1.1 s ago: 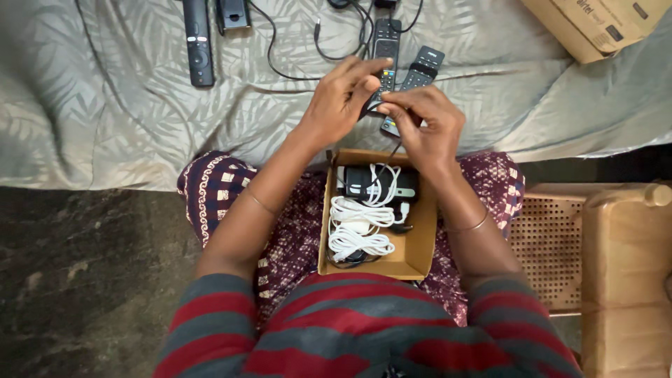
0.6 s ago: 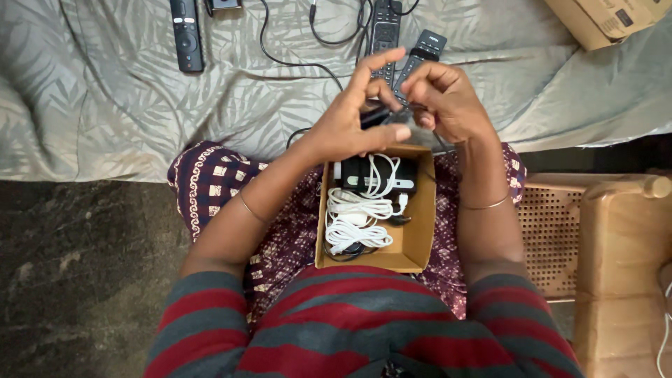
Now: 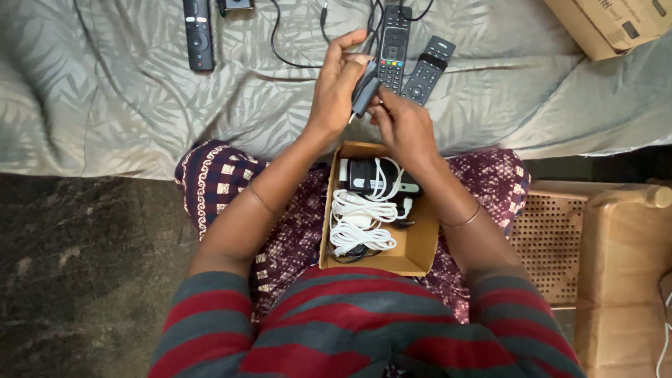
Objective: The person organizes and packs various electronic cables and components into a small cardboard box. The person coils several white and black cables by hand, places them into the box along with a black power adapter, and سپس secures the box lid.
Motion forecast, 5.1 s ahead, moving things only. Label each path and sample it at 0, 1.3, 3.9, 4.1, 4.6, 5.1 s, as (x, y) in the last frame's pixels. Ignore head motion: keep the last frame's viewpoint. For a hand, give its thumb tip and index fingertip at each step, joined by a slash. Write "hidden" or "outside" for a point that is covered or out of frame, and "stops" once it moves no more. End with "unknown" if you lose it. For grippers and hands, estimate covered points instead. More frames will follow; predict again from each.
black power adapter with cable: (364, 90) (334, 50) (407, 245) (403, 244) (393, 245) hidden
left hand: (362, 58)/(363, 31) (317, 24)/(316, 9) (381, 160)/(381, 160) (386, 160)/(388, 157) (385, 159)/(388, 157) (389, 231)/(395, 229)
right hand: (376, 107)/(372, 92) (343, 132)/(342, 124) (393, 260)/(422, 232) (388, 261)/(416, 230) (390, 257)/(402, 234) (454, 156)/(462, 149)

